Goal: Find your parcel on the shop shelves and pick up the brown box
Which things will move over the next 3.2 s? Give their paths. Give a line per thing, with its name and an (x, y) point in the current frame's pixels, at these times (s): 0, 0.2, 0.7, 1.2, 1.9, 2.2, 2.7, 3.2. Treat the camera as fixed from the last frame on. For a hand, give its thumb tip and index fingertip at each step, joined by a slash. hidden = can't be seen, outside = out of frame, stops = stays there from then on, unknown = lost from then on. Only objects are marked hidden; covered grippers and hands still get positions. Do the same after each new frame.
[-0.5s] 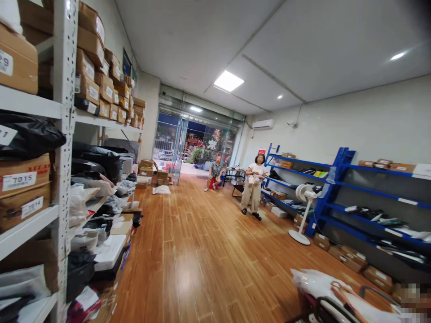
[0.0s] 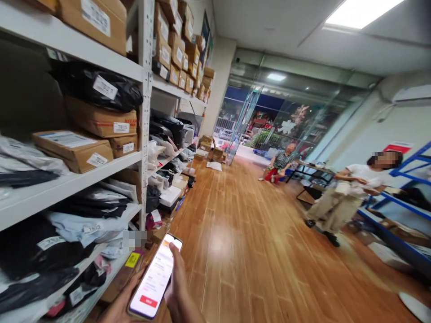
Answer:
smartphone: (156, 276) (184, 282) (200, 288) (193, 288) (190, 295) stops
left hand: (141, 269)/(151, 268) (172, 272)/(174, 269) (198, 278)/(190, 269) (186, 286)/(180, 274) (181, 310)/(177, 277) (180, 311)/(179, 276) (185, 299)/(176, 277) (183, 319)/(177, 279)
right hand: (172, 242)/(163, 248) (193, 247)/(189, 259) (211, 255)/(205, 268) (204, 275)/(198, 268) (193, 311)/(195, 272) (197, 313)/(196, 271) (195, 311)/(196, 272) (208, 273)/(196, 275)

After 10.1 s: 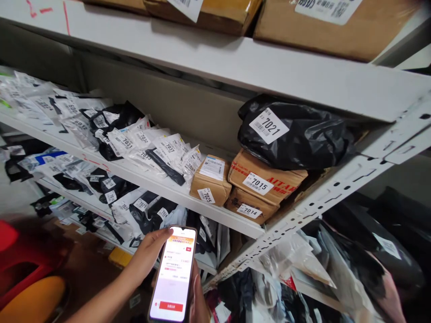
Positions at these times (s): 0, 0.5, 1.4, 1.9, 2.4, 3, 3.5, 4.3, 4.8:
smartphone: (174, 275) (170, 271) (168, 270) (166, 269) stops
left hand: (176, 228)/(178, 242) (175, 230)/(177, 239) (163, 254)/(171, 243) (159, 251)/(168, 243) (172, 242)/(173, 243) (176, 242)/(176, 242) (174, 240)/(174, 243) (161, 247)/(169, 241) (159, 263)/(169, 240)
right hand: (196, 271)/(180, 254) (193, 268)/(184, 252) (192, 268)/(180, 250) (189, 267)/(178, 249) (186, 268)/(179, 250) (183, 269)/(179, 250) (182, 268)/(179, 250) (186, 266)/(179, 250) (185, 264)/(177, 245)

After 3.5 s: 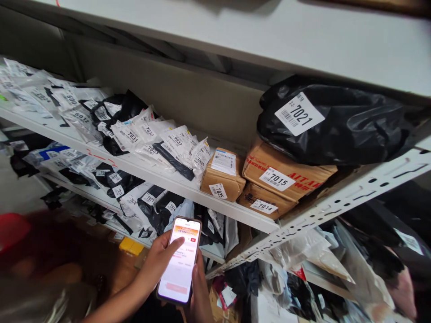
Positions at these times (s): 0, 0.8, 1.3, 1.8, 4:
smartphone: (179, 261) (179, 262) (179, 262) (178, 262) (169, 266)
left hand: (188, 237)/(187, 238) (174, 243)/(181, 236) (173, 258)/(181, 235) (172, 241)/(180, 233) (148, 284)/(167, 236)
right hand: (196, 263)/(190, 243) (200, 261)/(190, 244) (200, 260)/(189, 240) (201, 260)/(189, 243) (189, 252)/(181, 249)

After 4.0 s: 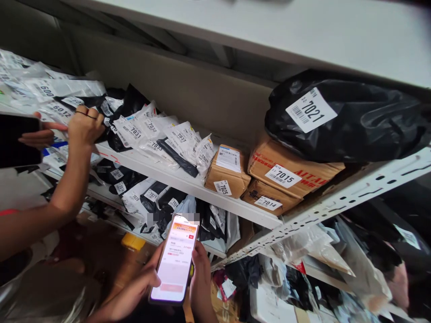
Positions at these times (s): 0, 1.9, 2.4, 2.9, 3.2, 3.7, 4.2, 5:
smartphone: (174, 260) (140, 260) (150, 278) (166, 289) (172, 300) (187, 317) outside outside
black plastic mailer with white shipping label: hidden hidden hidden (87, 281) (107, 287) (108, 312) (69, 313) (38, 310)
right hand: (194, 247)/(185, 244) (153, 234)/(141, 242) (163, 236)/(148, 248) (179, 251)/(163, 260) (181, 283)/(177, 271) (198, 281)/(178, 287) (144, 303)/(130, 294) outside/(89, 310)

